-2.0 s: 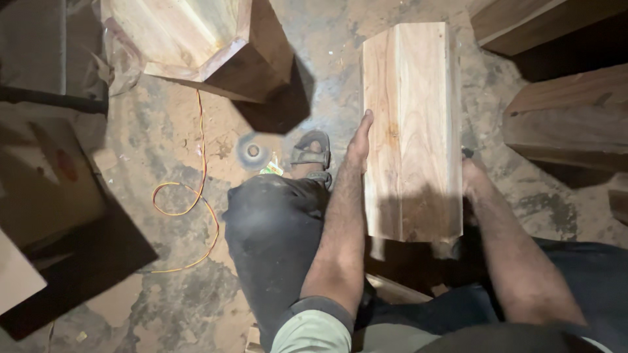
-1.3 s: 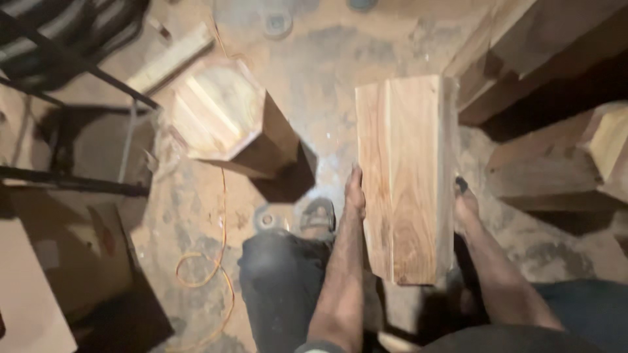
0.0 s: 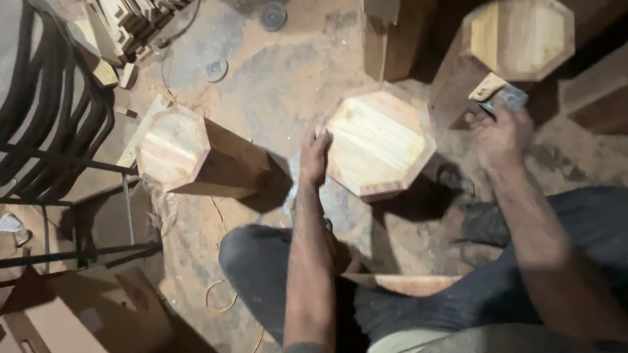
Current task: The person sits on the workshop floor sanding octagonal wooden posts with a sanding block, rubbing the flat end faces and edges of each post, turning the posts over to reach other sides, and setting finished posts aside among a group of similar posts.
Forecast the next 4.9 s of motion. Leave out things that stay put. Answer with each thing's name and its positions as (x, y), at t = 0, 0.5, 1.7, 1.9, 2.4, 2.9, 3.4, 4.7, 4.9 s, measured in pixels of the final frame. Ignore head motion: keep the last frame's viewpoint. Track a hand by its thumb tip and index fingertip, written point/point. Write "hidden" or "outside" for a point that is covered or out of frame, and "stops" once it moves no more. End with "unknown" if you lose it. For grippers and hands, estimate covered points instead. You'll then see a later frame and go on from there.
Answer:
octagonal wooden post: (379, 147) (365, 151) (361, 152) (360, 152) (362, 150) stops
small dark sanding tool with pale tip: (498, 95) (421, 206) (397, 209) (388, 207) (384, 214) (398, 211) (410, 213) (401, 211) (398, 213)
left hand: (325, 135)/(332, 117) (315, 129)/(322, 121) (312, 130)/(316, 120) (313, 129)/(317, 121) (313, 131)/(317, 120) (312, 132)/(318, 122) (313, 131)/(319, 122) (318, 129)/(324, 120) (317, 128)/(323, 120)
right hand: (494, 102)/(494, 95) (424, 214)/(424, 200) (397, 217)/(400, 199) (390, 221)/(395, 200) (389, 220)/(391, 204) (393, 215)/(397, 204) (401, 207)/(400, 211) (394, 207)/(400, 205) (394, 215)/(399, 206)

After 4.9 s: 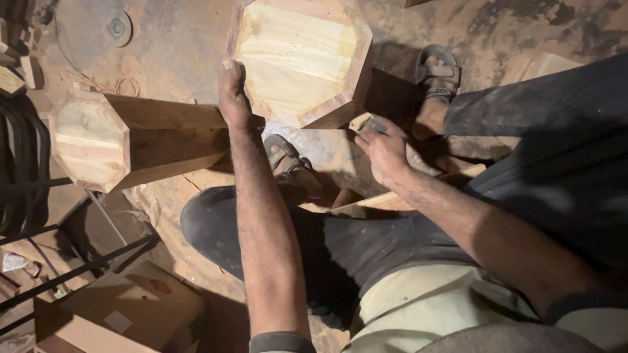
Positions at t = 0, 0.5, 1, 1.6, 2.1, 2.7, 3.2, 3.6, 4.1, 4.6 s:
octagonal wooden post: (302, 65) (303, 63) (304, 63) (307, 62) (305, 61) (300, 59) (302, 66) (299, 73) (261, 44) (243, 32)
small dark sanding tool with pale tip: (368, 125) (367, 131) (368, 125) (376, 114) (407, 88) (362, 115) (385, 96) (411, 47) (335, 39) (279, 16)
left hand: (232, 55)/(238, 42) (233, 56)/(239, 40) (235, 52)/(240, 38) (238, 53)/(243, 32) (235, 53)/(241, 33) (229, 54)/(237, 42) (232, 67)/(245, 52) (290, 109)/(248, 83) (233, 59)/(199, 7) (205, 36)/outside
right hand: (364, 129)/(367, 116) (362, 134)/(361, 127) (360, 131)/(369, 130) (375, 115)/(375, 103) (403, 98)/(409, 82) (358, 116)/(359, 100) (384, 104)/(385, 86) (414, 55)/(419, 36) (340, 41)/(335, 24) (285, 19)/(278, 8)

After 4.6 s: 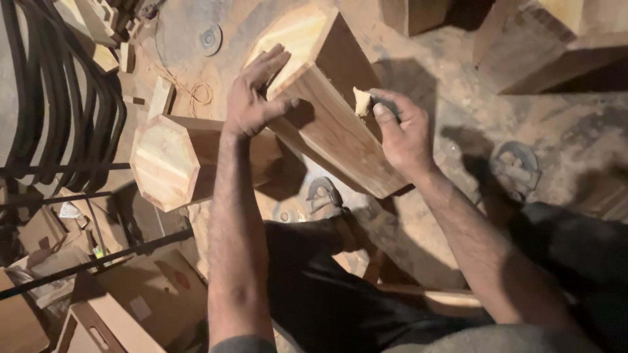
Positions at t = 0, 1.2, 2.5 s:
small dark sanding tool with pale tip: (372, 104) (341, 110) (371, 70)
right hand: (377, 109)/(373, 95) (361, 106)/(340, 87) (387, 81)/(362, 72)

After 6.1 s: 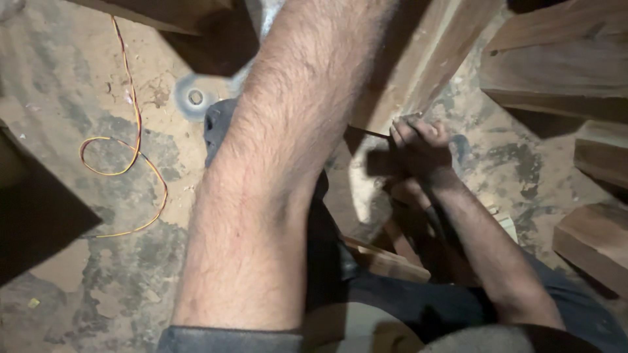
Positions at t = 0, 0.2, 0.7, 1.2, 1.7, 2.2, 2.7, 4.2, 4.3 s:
octagonal wooden post: hidden hidden hidden outside outside (433, 9) (468, 23) (338, 90) (339, 93)
small dark sanding tool with pale tip: (410, 124) (415, 128) (405, 125) (439, 113) (599, 160) outside (575, 81) (368, 193) (373, 189)
right hand: (398, 143)/(395, 131) (405, 147)/(401, 133) (395, 148)/(393, 131) (431, 130)/(436, 112) (597, 170)/(613, 149) outside (580, 89)/(584, 65) (374, 201)/(377, 182) (377, 198)/(380, 178)

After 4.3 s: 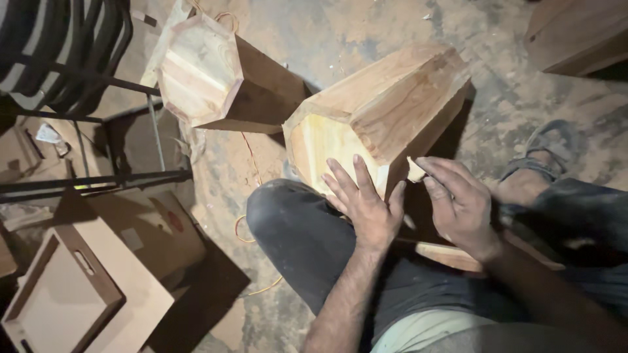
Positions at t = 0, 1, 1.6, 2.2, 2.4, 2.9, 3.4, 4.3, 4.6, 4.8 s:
octagonal wooden post: (378, 120) (384, 126) (401, 132) (412, 130) (416, 130) (418, 134) (404, 134) (411, 130) (418, 136) (424, 129)
small dark sanding tool with pale tip: (421, 172) (439, 160) (490, 187) (491, 174) (508, 166) (483, 169) (518, 158) (580, 138) (600, 127) outside
left hand: (403, 186)/(355, 157) (416, 190)/(380, 156) (433, 203)/(426, 156) (443, 190)/(445, 143) (451, 192)/(452, 143) (456, 192)/(453, 145) (440, 201)/(433, 151) (399, 217)/(373, 169) (388, 154)/(350, 77) (416, 111)/(387, 36)
right hand: (428, 178)/(422, 161) (447, 166)/(439, 151) (500, 194)/(491, 181) (476, 230)/(479, 184) (503, 207)/(497, 180) (484, 205)/(468, 173) (527, 195)/(502, 180) (596, 151)/(581, 123) (625, 140)/(609, 114) outside

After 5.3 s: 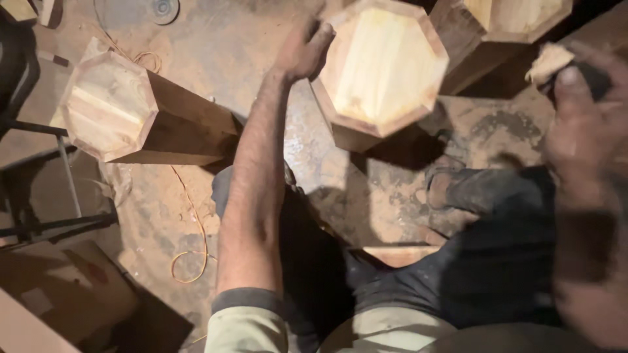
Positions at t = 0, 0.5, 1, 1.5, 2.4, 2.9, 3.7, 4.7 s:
octagonal wooden post: (379, 78) (378, 80) (380, 72) (399, 60) (365, 69) (359, 49) (384, 35) (386, 42)
small dark sanding tool with pale tip: (561, 69) (539, 75) (537, 62) (487, 73) (421, 42) (411, 60) (376, 76) (401, 60)
left hand: (329, 29)/(327, 7) (329, 23)/(332, 17) (352, 5)/outside outside (336, 51)/(302, 21) outside outside outside
right hand: (568, 67)/(576, 52) (546, 82)/(537, 68) (554, 79)/(533, 86) (488, 74)/(482, 65) (423, 46)/(423, 35) (414, 63)/(414, 53) (382, 89)/(367, 68) (403, 88)/(402, 48)

